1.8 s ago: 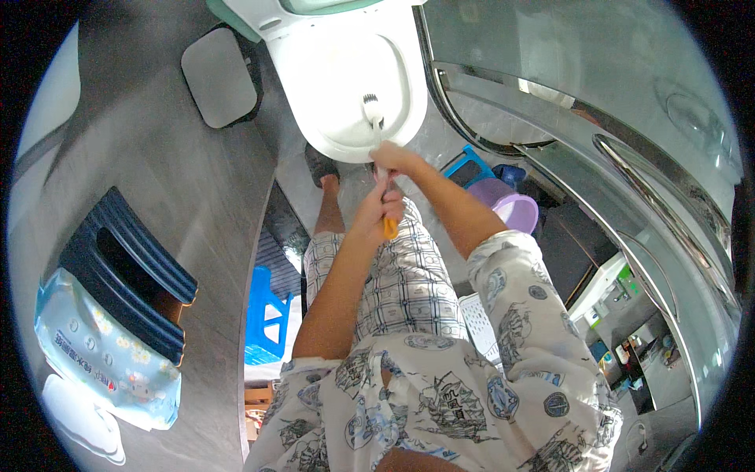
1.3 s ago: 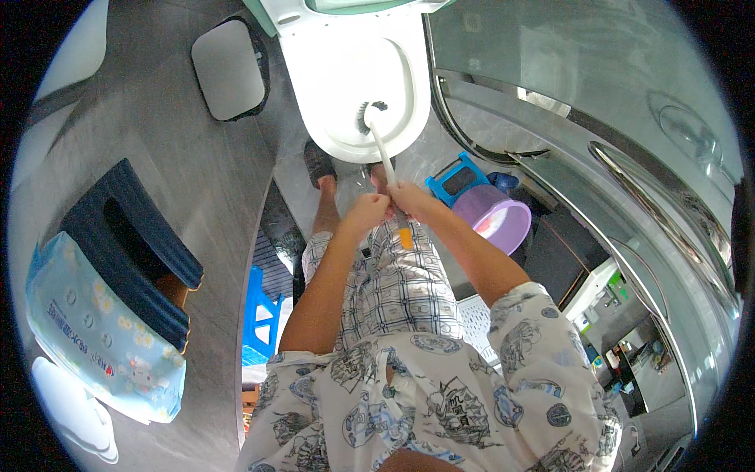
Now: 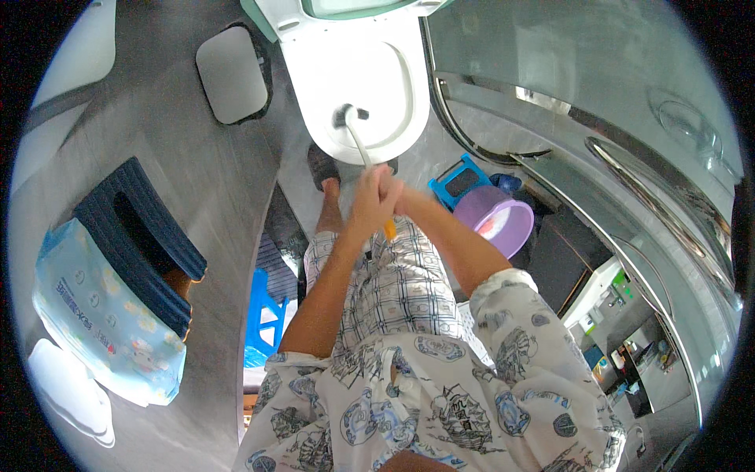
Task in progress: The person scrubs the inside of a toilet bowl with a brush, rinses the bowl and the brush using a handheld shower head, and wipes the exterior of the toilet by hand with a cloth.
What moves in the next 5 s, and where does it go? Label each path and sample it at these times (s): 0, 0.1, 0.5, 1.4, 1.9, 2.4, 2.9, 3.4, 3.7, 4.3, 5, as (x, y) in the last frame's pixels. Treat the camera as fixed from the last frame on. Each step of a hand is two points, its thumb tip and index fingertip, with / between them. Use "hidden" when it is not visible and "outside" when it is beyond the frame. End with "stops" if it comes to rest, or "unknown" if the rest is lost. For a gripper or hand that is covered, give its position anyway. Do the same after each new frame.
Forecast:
white toilet brush with orange-tipped handle: (367, 163) (357, 131) (375, 176) (423, 114) (361, 144) (377, 165) (374, 132) (375, 140) (430, 84) (369, 129) (339, 132)
left hand: (399, 188)/(385, 166) (397, 171)/(380, 137) (397, 238)/(389, 186) (434, 174)/(426, 141) (366, 160)/(361, 145) (370, 158)/(367, 162) (346, 152)/(348, 145) (336, 184)/(337, 176) (342, 191)/(344, 184) (339, 188)/(342, 179) (336, 196)/(338, 190)
right hand: (363, 182)/(362, 189) (354, 156)/(354, 165) (362, 195)/(353, 194) (446, 140)/(449, 130) (367, 173)/(372, 181) (384, 190)/(387, 192) (360, 156)/(359, 158) (382, 160)/(382, 159) (458, 109)/(456, 88) (372, 137)/(386, 145) (340, 142)/(342, 150)

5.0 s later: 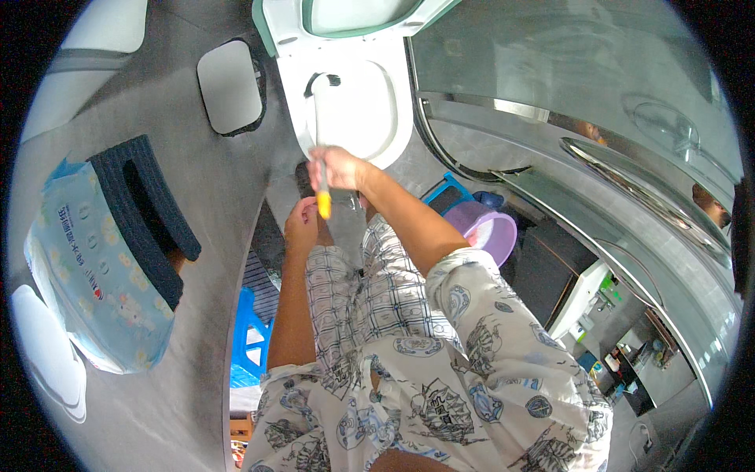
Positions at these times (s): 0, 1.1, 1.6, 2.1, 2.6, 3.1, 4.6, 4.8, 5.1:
white toilet brush with orange-tipped handle: (321, 139) (360, 120) (382, 134) (369, 121) (383, 128) (384, 113) (393, 89) (368, 118) (381, 121)
left hand: (317, 204)/(319, 198) (322, 214)/(324, 208) (327, 214)/(328, 207) (315, 224)/(314, 219) (312, 229)/(312, 221) (312, 233)/(313, 224) (318, 229)/(315, 222) (312, 235)/(311, 229) (313, 228)/(313, 221)
right hand: (322, 149)/(323, 156) (359, 129)/(369, 136) (387, 156)/(392, 158) (373, 139)/(374, 145) (404, 147)/(403, 139) (396, 125)/(400, 136) (417, 109)/(419, 102) (381, 136)/(387, 144) (387, 131)/(393, 140)

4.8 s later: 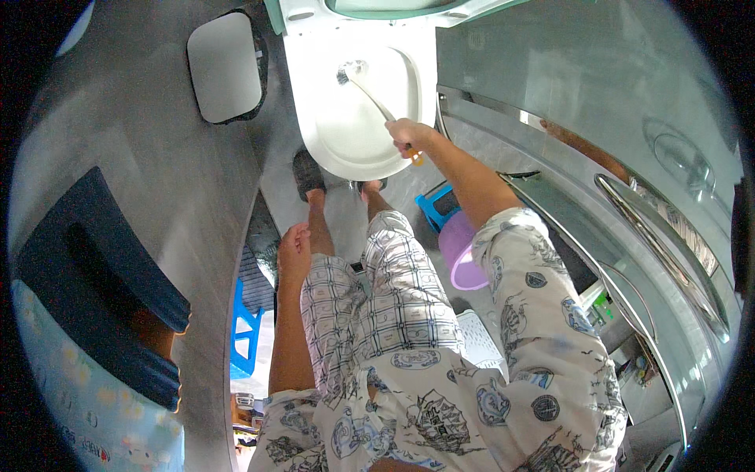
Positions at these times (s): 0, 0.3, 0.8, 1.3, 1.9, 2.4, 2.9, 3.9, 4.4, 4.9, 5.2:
white toilet brush with orange-tipped handle: (381, 109) (394, 113) (385, 106) (375, 111) (359, 102) (396, 104) (391, 117) (394, 104) (389, 126) (371, 122) (383, 115)
right hand: (393, 129)/(399, 138) (400, 124)/(405, 134) (398, 120)/(401, 126) (385, 139)/(393, 130) (351, 108)/(350, 121) (414, 132)/(417, 116) (406, 127)/(403, 140) (406, 130)/(411, 128) (395, 161)/(401, 166) (378, 165)/(384, 163) (380, 137)/(389, 144)

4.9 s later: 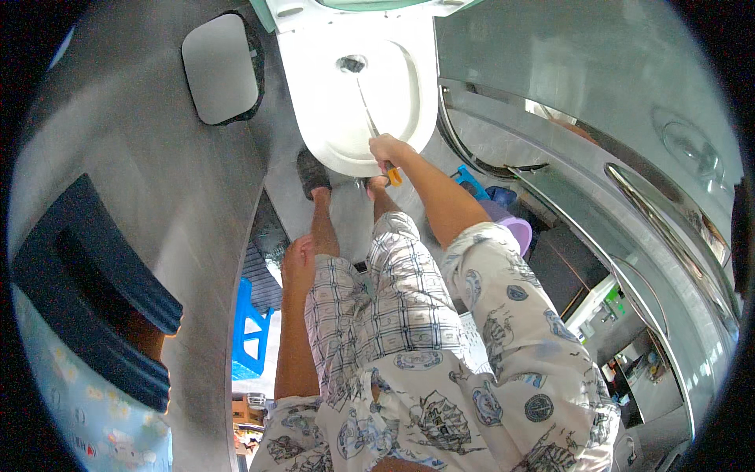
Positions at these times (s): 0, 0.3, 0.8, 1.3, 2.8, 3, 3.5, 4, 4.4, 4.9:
white toilet brush with orange-tipped handle: (370, 122) (381, 114) (380, 137) (389, 151) (350, 101) (342, 105) (345, 88) (338, 107) (347, 84) (352, 124)
left hand: (312, 245)/(311, 239) (312, 240)/(312, 232) (315, 245)/(313, 237) (360, 226)/(358, 213) (351, 129)/(341, 104) (344, 135)/(339, 109) (346, 101)/(337, 100) (334, 135)/(335, 108) (329, 103)/(334, 91) (354, 163)/(348, 131)
right hand: (379, 165)/(386, 163) (380, 136)/(388, 144) (375, 157)/(386, 163) (391, 167)/(387, 180) (398, 229)/(399, 220) (399, 232)/(399, 224) (401, 230)/(404, 224) (401, 230)/(404, 223) (400, 232)/(402, 222) (372, 133)/(379, 114)

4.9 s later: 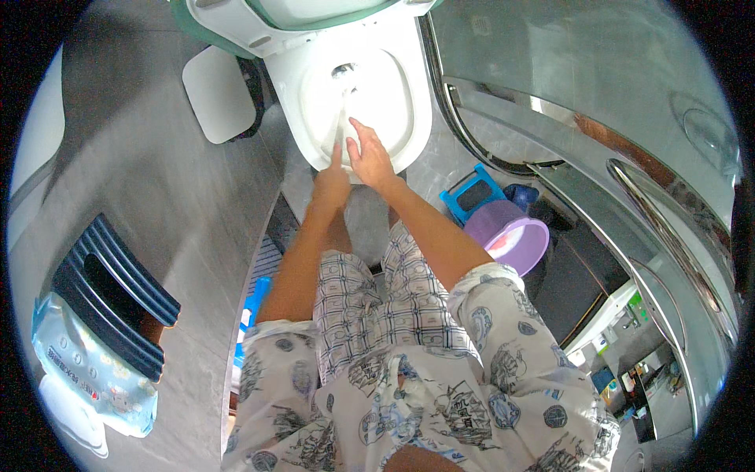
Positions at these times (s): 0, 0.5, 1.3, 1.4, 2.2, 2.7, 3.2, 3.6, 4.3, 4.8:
white toilet brush with orange-tipped handle: (339, 133) (337, 118) (354, 109) (352, 114) (348, 125) (363, 128) (334, 98) (344, 112) (360, 129) (341, 127)
left hand: (344, 170)/(336, 140) (338, 148)/(333, 119) (366, 127)/(352, 115) (370, 138)/(358, 119) (355, 142)/(357, 147) (372, 148)/(375, 151) (320, 126)/(319, 95) (346, 138)/(336, 121) (366, 151)/(357, 150) (347, 154)/(336, 149)
right hand: (356, 140)/(362, 121) (380, 197)/(382, 184) (406, 241)/(404, 226) (404, 241)/(401, 227) (402, 240)/(402, 226) (403, 240)/(403, 226) (405, 242)/(405, 228) (404, 242)/(405, 228) (408, 240)/(408, 228) (409, 237)/(409, 229)

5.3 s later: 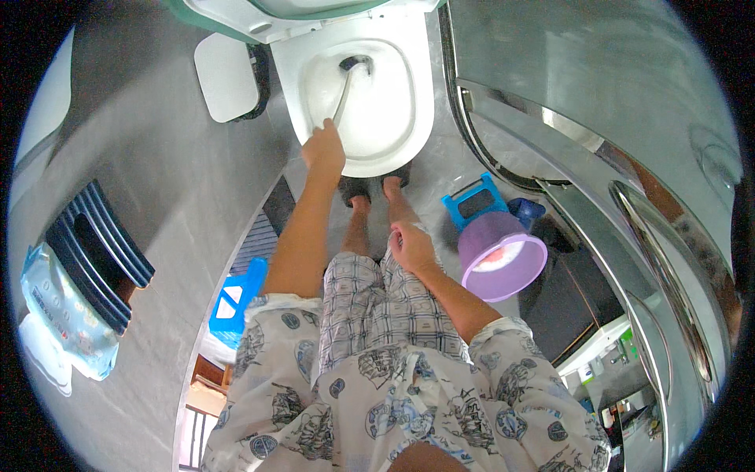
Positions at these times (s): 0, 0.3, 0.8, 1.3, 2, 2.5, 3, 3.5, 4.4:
white toilet brush with orange-tipped handle: (337, 114) (329, 113) (370, 104) (324, 114) (352, 105) (329, 108) (366, 116) (359, 146) (351, 155)
left hand: (333, 138)/(330, 129) (332, 143)/(325, 115) (378, 120)/(381, 121) (318, 137)/(310, 122) (358, 113)/(375, 116) (319, 133)/(316, 120) (376, 141)/(372, 150) (362, 157)/(362, 170) (348, 182)/(344, 185)
right hand: (394, 236)/(395, 227) (393, 235)/(394, 226) (396, 235)/(398, 226) (394, 234)/(396, 227) (394, 238)/(396, 229) (396, 237)/(398, 231) (396, 238)/(399, 229) (397, 234)/(398, 227) (456, 263)/(456, 258)

